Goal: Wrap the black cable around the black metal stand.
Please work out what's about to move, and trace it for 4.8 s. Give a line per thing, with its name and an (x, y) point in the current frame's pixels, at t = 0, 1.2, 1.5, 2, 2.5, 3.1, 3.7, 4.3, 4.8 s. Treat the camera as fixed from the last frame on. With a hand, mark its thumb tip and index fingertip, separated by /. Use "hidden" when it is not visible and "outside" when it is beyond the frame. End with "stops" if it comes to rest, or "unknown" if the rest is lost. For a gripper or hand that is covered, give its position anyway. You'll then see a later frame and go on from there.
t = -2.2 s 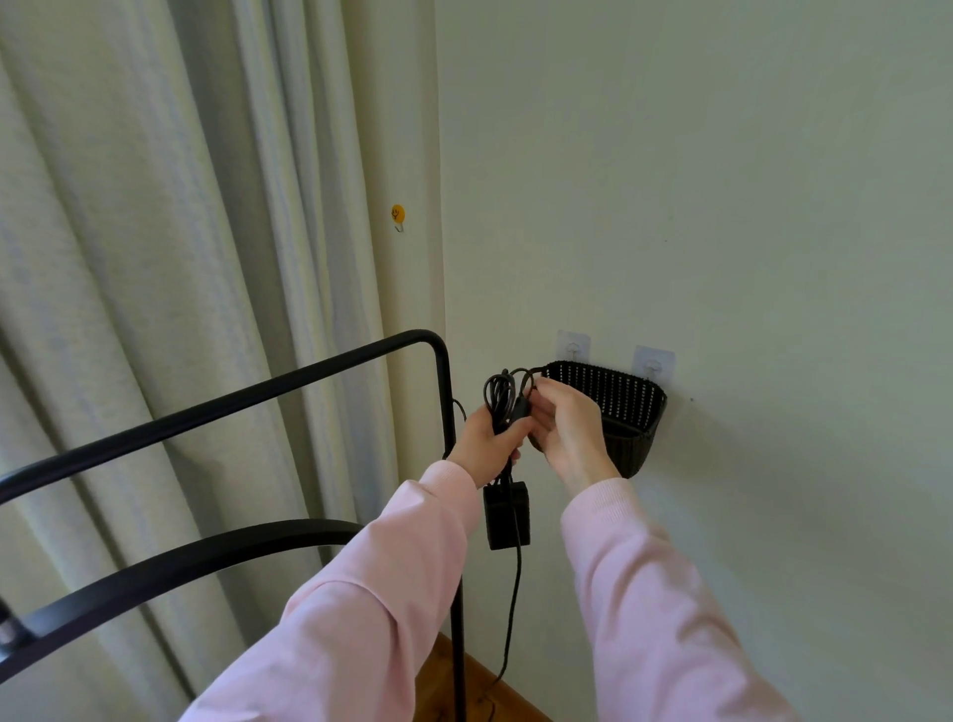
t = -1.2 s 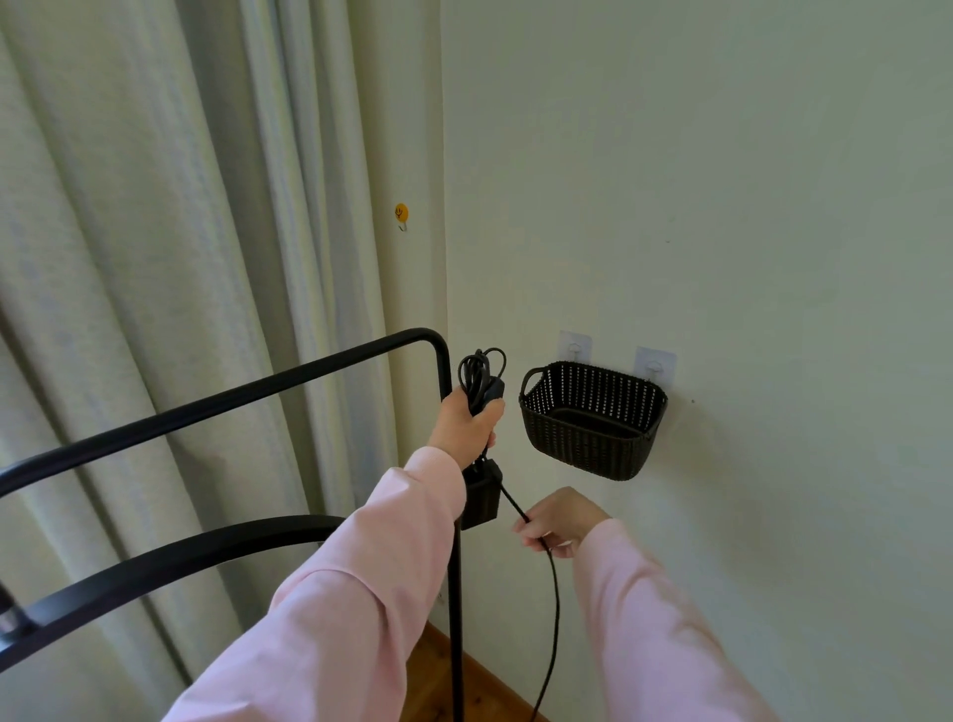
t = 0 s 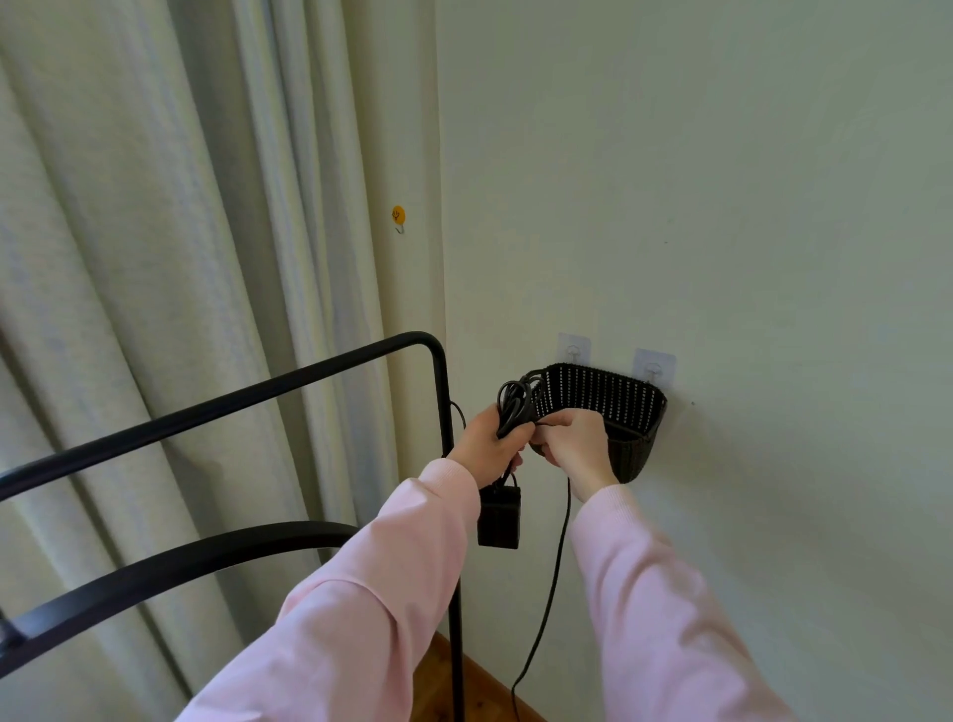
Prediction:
black cable with power adapter: (508, 447) (513, 449) (512, 447) (498, 432) (488, 422) (479, 426) (498, 441) stops
left hand: (528, 424)/(525, 426) (537, 439)/(534, 436) (533, 449)/(535, 435) (514, 426)/(511, 417) (508, 410)/(501, 395) (492, 421)/(488, 405) (513, 434)/(516, 418) (535, 422)/(517, 410) (527, 437)/(520, 423)
right hand: (536, 441)/(527, 435) (540, 392)/(535, 386) (536, 387)/(529, 375) (524, 465)/(515, 442) (500, 512)/(505, 498) (536, 511)/(528, 516) (511, 468)/(514, 477) (519, 438)/(513, 442) (518, 428)/(520, 436)

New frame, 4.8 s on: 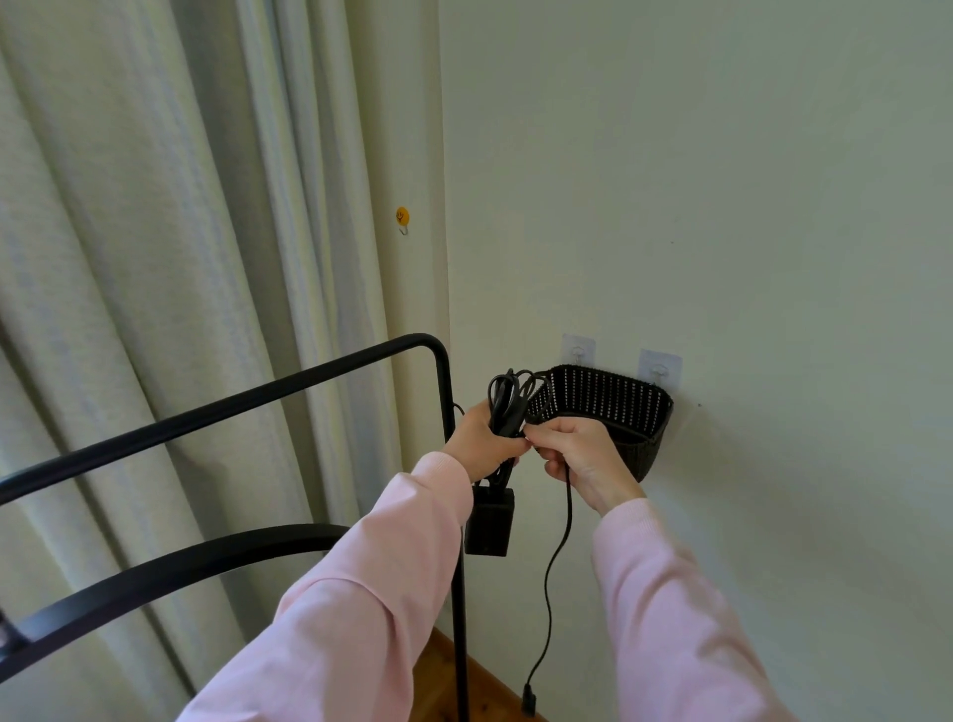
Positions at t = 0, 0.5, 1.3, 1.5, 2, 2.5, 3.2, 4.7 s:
black cable with power adapter: (502, 447) (489, 436) (503, 447) (507, 448) (502, 439) (498, 444) (478, 432) (494, 447)
left hand: (531, 440)/(524, 426) (513, 423)/(498, 406) (529, 446)/(525, 430) (535, 454)/(529, 432) (523, 438)/(518, 414) (521, 430)/(512, 405) (496, 422)/(488, 407) (522, 446)/(512, 427)
right hand: (521, 431)/(523, 438) (539, 422)/(538, 455) (545, 380)/(548, 389) (541, 376)/(544, 387) (527, 453)/(512, 442) (509, 482)/(493, 467) (569, 515)/(559, 515) (544, 417)/(540, 424)

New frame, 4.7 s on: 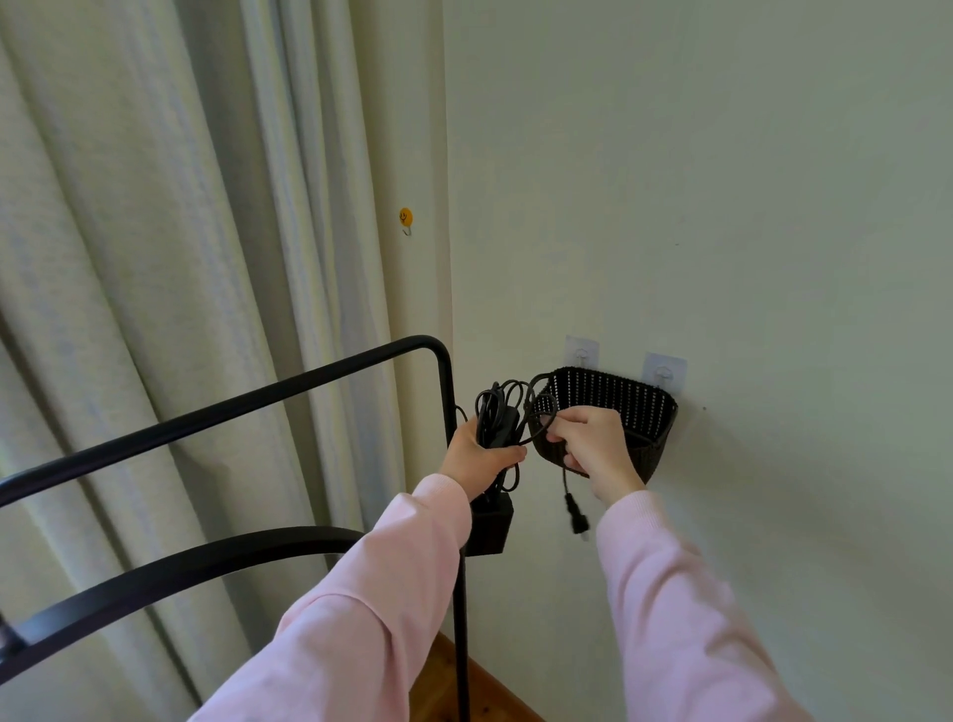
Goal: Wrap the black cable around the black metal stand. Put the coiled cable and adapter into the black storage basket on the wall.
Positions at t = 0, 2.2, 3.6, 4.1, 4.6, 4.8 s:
black cable with power adapter: (496, 450) (511, 443) (499, 458) (499, 474) (486, 478) (487, 475)
left hand: (524, 450)/(515, 430) (505, 416)/(518, 418) (493, 476)/(504, 448) (462, 420)/(442, 415) (458, 395)/(461, 417) (461, 386)/(462, 413)
right hand: (547, 420)/(543, 427) (477, 406)/(514, 377) (481, 433)/(482, 436) (481, 449)/(482, 446) (469, 461)/(471, 459) (469, 464)/(474, 460)

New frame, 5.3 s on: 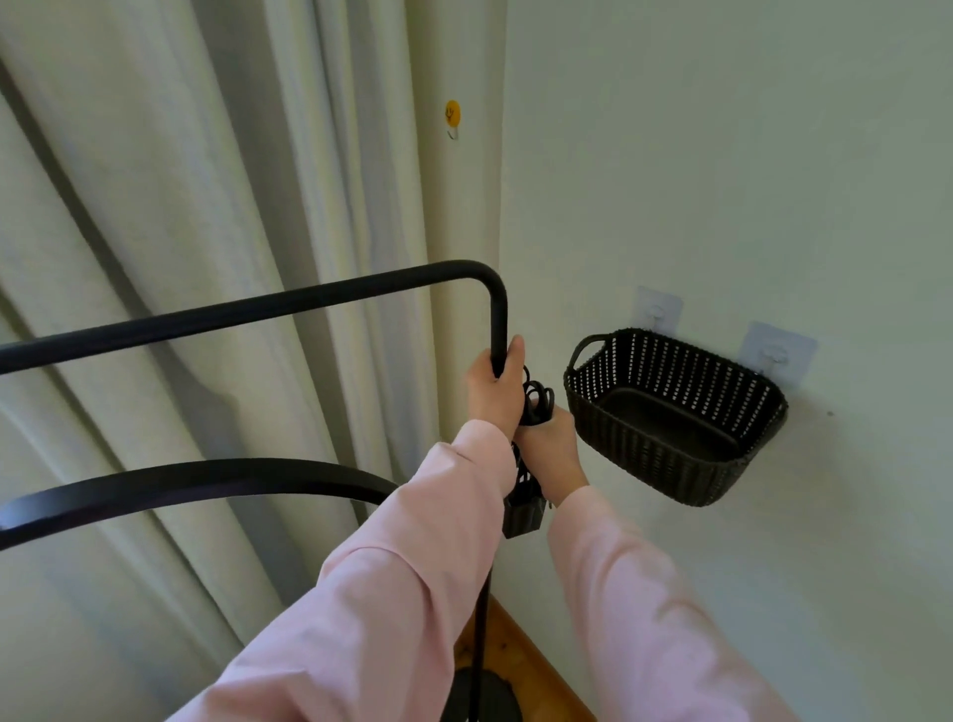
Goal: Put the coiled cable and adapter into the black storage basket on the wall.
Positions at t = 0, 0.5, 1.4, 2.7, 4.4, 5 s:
black cable with power adapter: (529, 450) (509, 440) (525, 437) (542, 400) (545, 380) (549, 379)
black metal lamp stand: (497, 384) (473, 377) (482, 379) stops
left hand: (519, 337)/(515, 371) (491, 328)/(488, 361) (497, 350)/(498, 374) (557, 403)/(541, 367) (558, 384)/(559, 373) (567, 382)/(567, 367)
right hand: (511, 432)/(516, 427) (486, 419)/(491, 410) (511, 414)/(515, 405) (505, 353)/(519, 353) unknown

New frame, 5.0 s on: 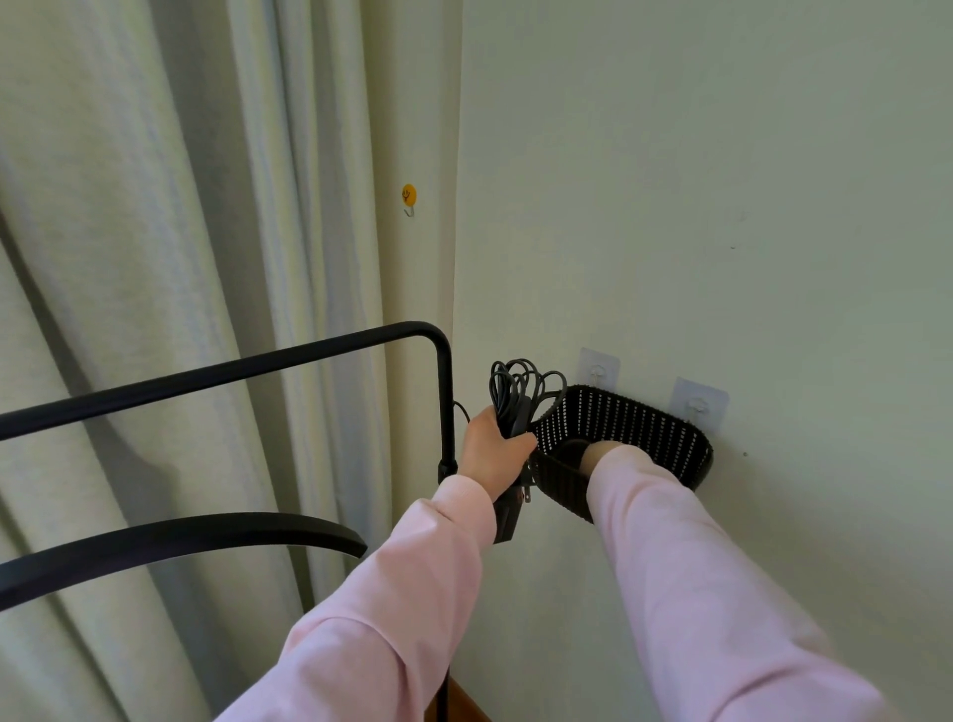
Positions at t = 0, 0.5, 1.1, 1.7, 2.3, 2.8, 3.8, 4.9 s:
black cable with power adapter: (514, 433) (512, 433) (509, 423) (505, 427) (501, 430) (500, 431) (480, 432) (487, 419)
black elastic band: hidden hidden hidden (532, 434) (529, 427) (524, 389) (509, 437) (528, 403)
left hand: (530, 435)/(530, 421) (528, 435)/(525, 422) (524, 425)/(521, 406) (518, 435)/(516, 419) (515, 434)/(514, 420) (508, 441)/(508, 431) (487, 431)/(495, 423) (497, 413)/(495, 400)

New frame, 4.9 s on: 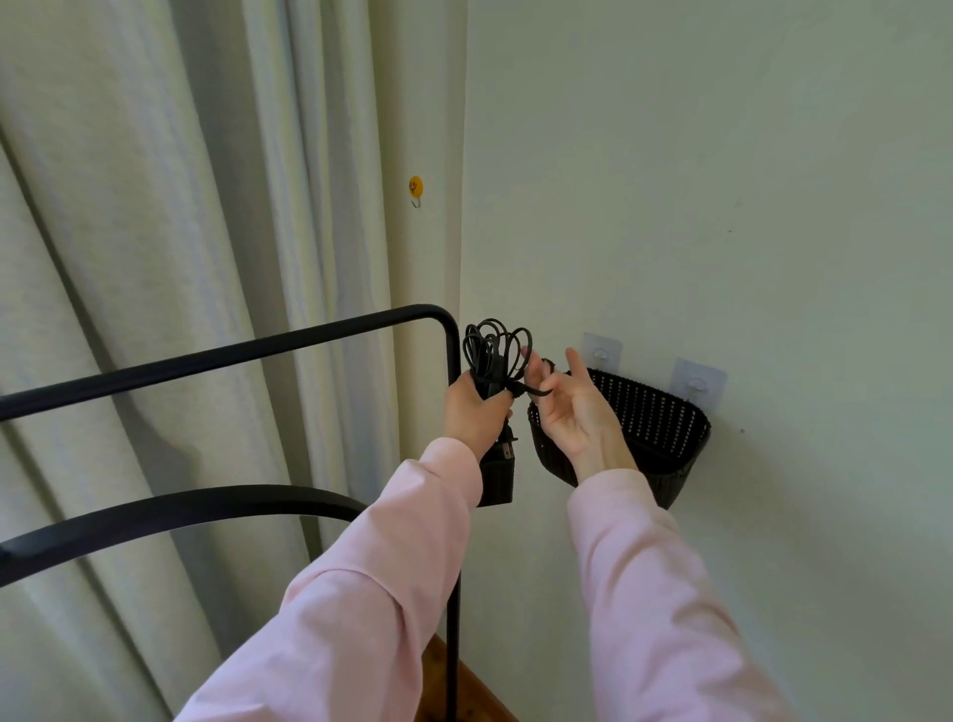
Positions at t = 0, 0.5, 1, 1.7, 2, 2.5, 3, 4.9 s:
black cable with power adapter: (494, 397) (499, 405) (497, 408) (516, 412) (515, 404) (517, 367) (532, 341) (602, 429)
black elastic band: (533, 383) (530, 373) (520, 377) (511, 391) (513, 396) hidden hidden hidden
left hand: (504, 392)/(502, 379) (506, 410)/(506, 397) (506, 413)/(508, 407) (506, 422)/(509, 412) (507, 420)/(513, 399) (531, 330)/(528, 344) (506, 302)/(531, 309) unknown
right hand: (534, 387)/(565, 353) (524, 347)/(559, 317) (512, 357)/(532, 310) (487, 378)/(515, 339) (516, 384)/(517, 335) (504, 380)/(520, 356) (549, 403)/(561, 347) (598, 397)/(614, 366)

